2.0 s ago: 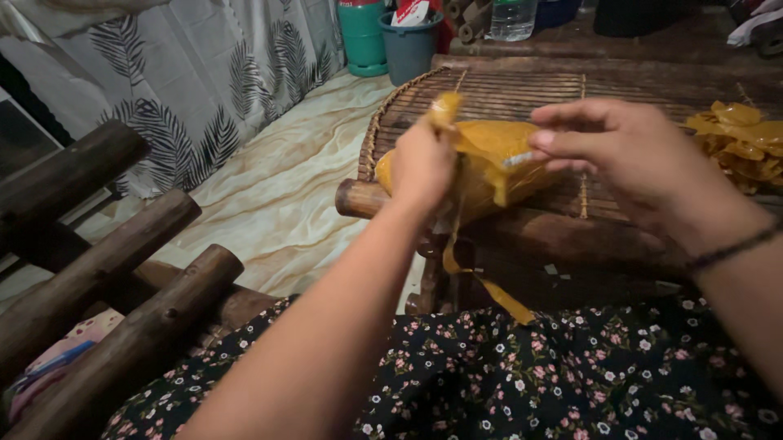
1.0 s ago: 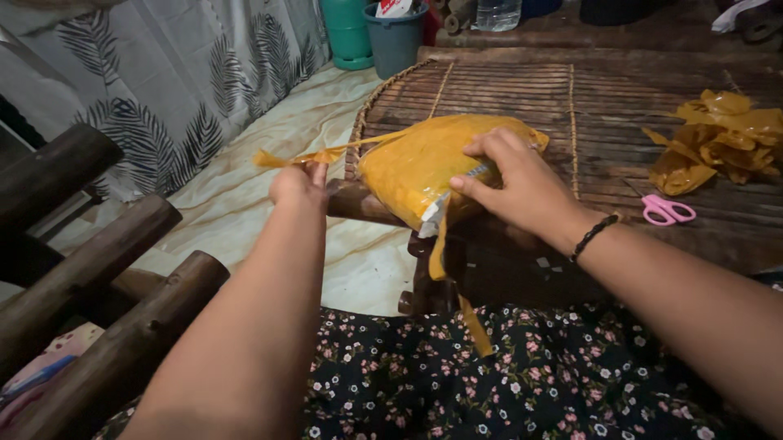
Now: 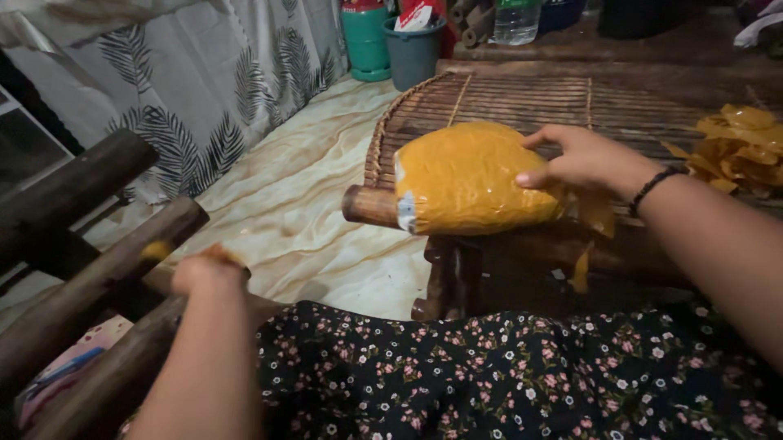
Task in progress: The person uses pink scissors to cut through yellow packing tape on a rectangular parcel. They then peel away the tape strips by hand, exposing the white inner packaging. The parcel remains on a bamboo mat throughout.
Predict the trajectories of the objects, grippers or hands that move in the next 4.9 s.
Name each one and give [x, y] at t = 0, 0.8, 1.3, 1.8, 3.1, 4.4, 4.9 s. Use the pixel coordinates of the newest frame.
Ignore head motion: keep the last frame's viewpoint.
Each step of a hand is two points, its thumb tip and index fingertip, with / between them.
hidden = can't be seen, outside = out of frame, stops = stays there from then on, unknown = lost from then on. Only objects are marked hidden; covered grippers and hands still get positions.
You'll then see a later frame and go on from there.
parcel wrapped in yellow tape: [475, 178] [486, 170] [486, 170] [486, 170] [486, 170] [486, 170] [493, 170]
short yellow tape strip: [210, 254] [431, 235] [480, 222] [468, 236] [515, 211] [755, 115] hidden
left hand: [193, 243]/[205, 239] [439, 227]/[426, 212] [426, 255]/[429, 231] [416, 226]/[440, 226] [504, 178]/[512, 166] [432, 140]/[418, 139] [454, 210]/[425, 171]
right hand: [522, 184]/[530, 145] [458, 265]/[434, 227] [534, 251]/[518, 234] [480, 279]/[465, 261] [518, 196]/[499, 178] [754, 94]/[746, 102] [752, 108]/[751, 121]

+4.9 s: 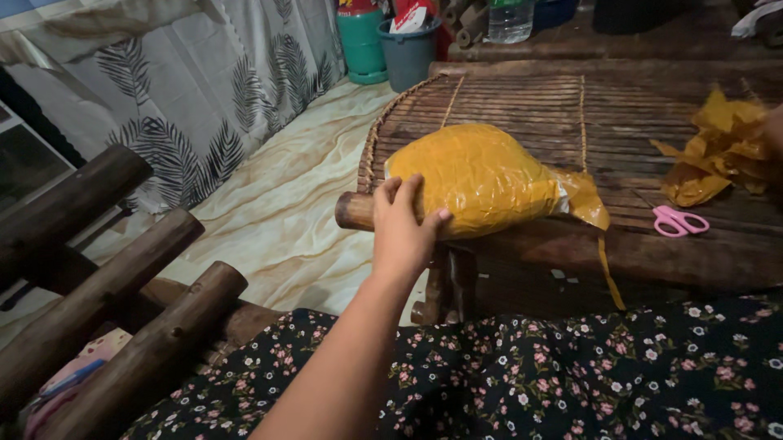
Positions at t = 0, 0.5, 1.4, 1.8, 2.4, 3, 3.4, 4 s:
parcel wrapped in yellow tape: [471, 178] [473, 180] [457, 179] [463, 186] [464, 188] [474, 183] [460, 190] [460, 190]
long yellow tape strip: [587, 203] [587, 203] [500, 252] [498, 261] [496, 264] [486, 251] [490, 249] [488, 243]
left hand: [445, 214]/[416, 176] [436, 216]/[412, 177] [482, 171]/[462, 148] [489, 180]/[463, 147] [485, 181]/[464, 148] [472, 178]/[466, 158] [470, 249]/[450, 216] [449, 227]/[444, 190]
right hand: [740, 103]/[740, 116] [731, 100]/[749, 114] [490, 207]/[504, 226] [499, 219]/[506, 237] [502, 227]/[522, 244] [515, 234]/[498, 253] [471, 259]/[485, 247] [480, 255]/[492, 242]

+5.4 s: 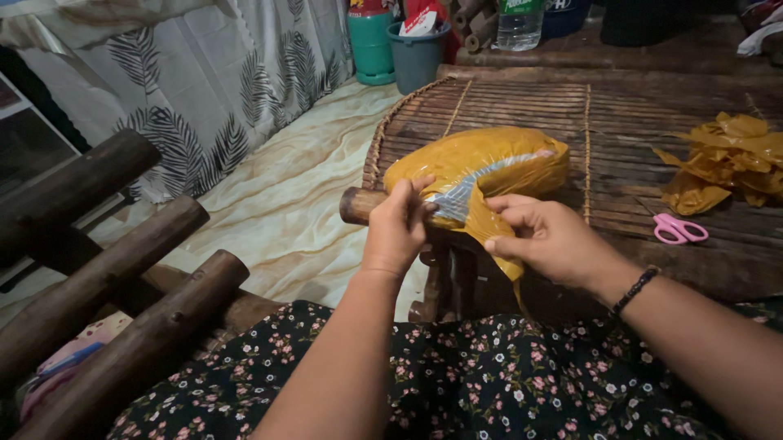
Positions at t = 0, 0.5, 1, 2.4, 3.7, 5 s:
parcel wrapped in yellow tape: [477, 169] [494, 178] [491, 179] [499, 175] [515, 182] [505, 182]
long yellow tape strip: [492, 230] [492, 231] [473, 237] [481, 249] [461, 248] [474, 232]
left hand: [424, 205]/[414, 201] [416, 204]/[405, 198] [428, 240]/[423, 165] [449, 219]/[464, 162] [440, 208]/[447, 174] [469, 264]/[460, 240]
right hand: [492, 247]/[488, 243] [493, 254]/[487, 250] [510, 220]/[511, 246] [462, 226]/[491, 240] [590, 198]/[593, 189] [664, 229]/[696, 236]

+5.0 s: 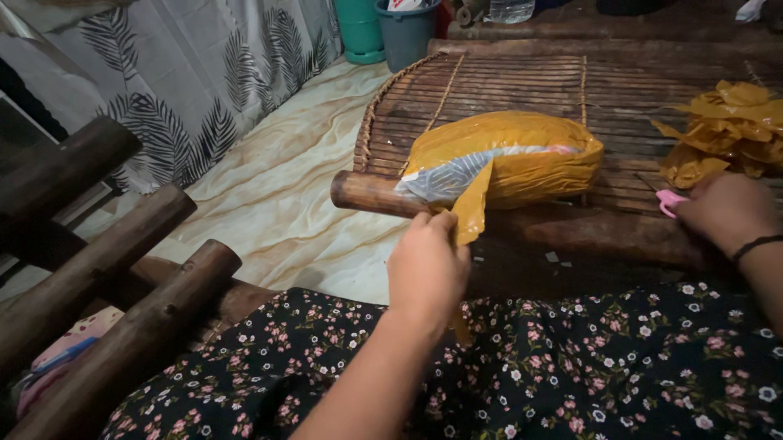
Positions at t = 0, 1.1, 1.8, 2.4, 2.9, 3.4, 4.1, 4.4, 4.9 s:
parcel wrapped in yellow tape: [502, 159] [495, 163] [486, 158] [486, 158] [486, 158] [486, 158] [486, 158] [480, 152] [491, 150]
pink scissors: [670, 200] hidden [505, 233] [509, 234] [599, 242] [657, 205] [664, 208] stops
long yellow tape strip: [470, 213] [527, 210] [536, 206] [541, 207] [519, 199] [487, 204] [517, 209] [525, 203] [570, 196]
left hand: [465, 247]/[455, 221] [529, 259]/[519, 258] [552, 279]/[534, 251] [560, 278]/[536, 245] [494, 232]/[483, 221] [475, 227]/[465, 219] [516, 236]/[502, 223] [481, 206]/[496, 117] [463, 191]/[482, 124]
right hand: [667, 204]/[700, 210] [499, 324]/[498, 316] [517, 321]/[518, 324] [521, 317]/[520, 325] [599, 258]/[609, 274] [660, 205]/[690, 212] [507, 200]/[518, 215] [513, 205]/[527, 191] [545, 188]/[561, 181]

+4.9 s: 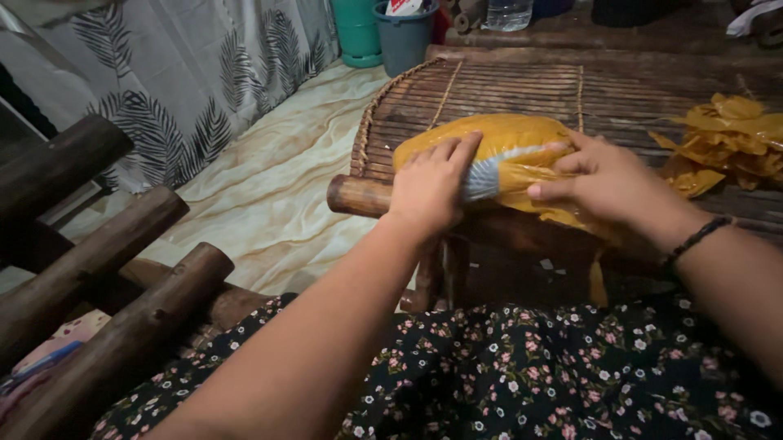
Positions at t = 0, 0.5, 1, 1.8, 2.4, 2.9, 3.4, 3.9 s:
parcel wrapped in yellow tape: [483, 159] [479, 159] [461, 166] [438, 167] [447, 170] stops
long yellow tape strip: [560, 205] [578, 188] [680, 195] [592, 221] [569, 199] [582, 195] [585, 188] [611, 188]
left hand: [455, 199]/[475, 133] [432, 206]/[446, 134] [405, 206]/[418, 133] [502, 219]/[510, 140] [521, 224]/[517, 146] [516, 219]/[517, 147] [515, 211]/[521, 151] [515, 209]/[520, 152]
right hand: [536, 197]/[551, 190] [584, 185]/[581, 177] [745, 167]/[733, 174] [582, 159]/[574, 153] [557, 197]/[574, 190] [580, 194]/[603, 203] [582, 184]/[608, 196] [617, 189]/[645, 194]

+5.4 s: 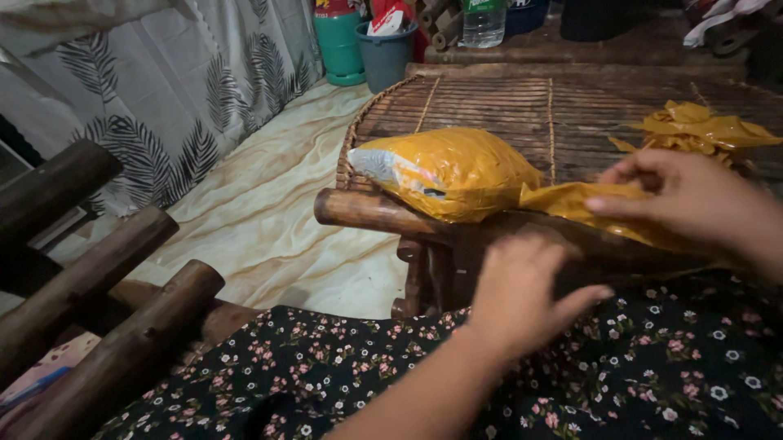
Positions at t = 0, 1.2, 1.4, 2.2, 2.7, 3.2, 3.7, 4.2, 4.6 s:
parcel wrapped in yellow tape: [449, 172] [449, 172] [449, 172] [449, 172] [449, 172] [447, 172] [449, 167] [437, 161] [444, 171]
long yellow tape strip: [599, 208] [642, 284] [608, 297] [556, 326] [494, 303] [575, 324] [635, 311] [637, 312] [623, 323]
left hand: [604, 299]/[572, 240] [618, 278]/[634, 281] [556, 268]/[586, 260] [526, 320]/[546, 332] [409, 200]/[416, 214] [486, 231]/[494, 171] [425, 213]/[441, 166] [387, 203]/[385, 152] [407, 220]/[408, 151]
right hand: [588, 208]/[607, 193] [568, 204]/[560, 182] [540, 211]/[532, 178] [543, 178]/[535, 206] [528, 215]/[538, 225] [541, 223]/[545, 231] [583, 235]/[576, 218] [552, 242]/[538, 233] [531, 262]/[516, 250]

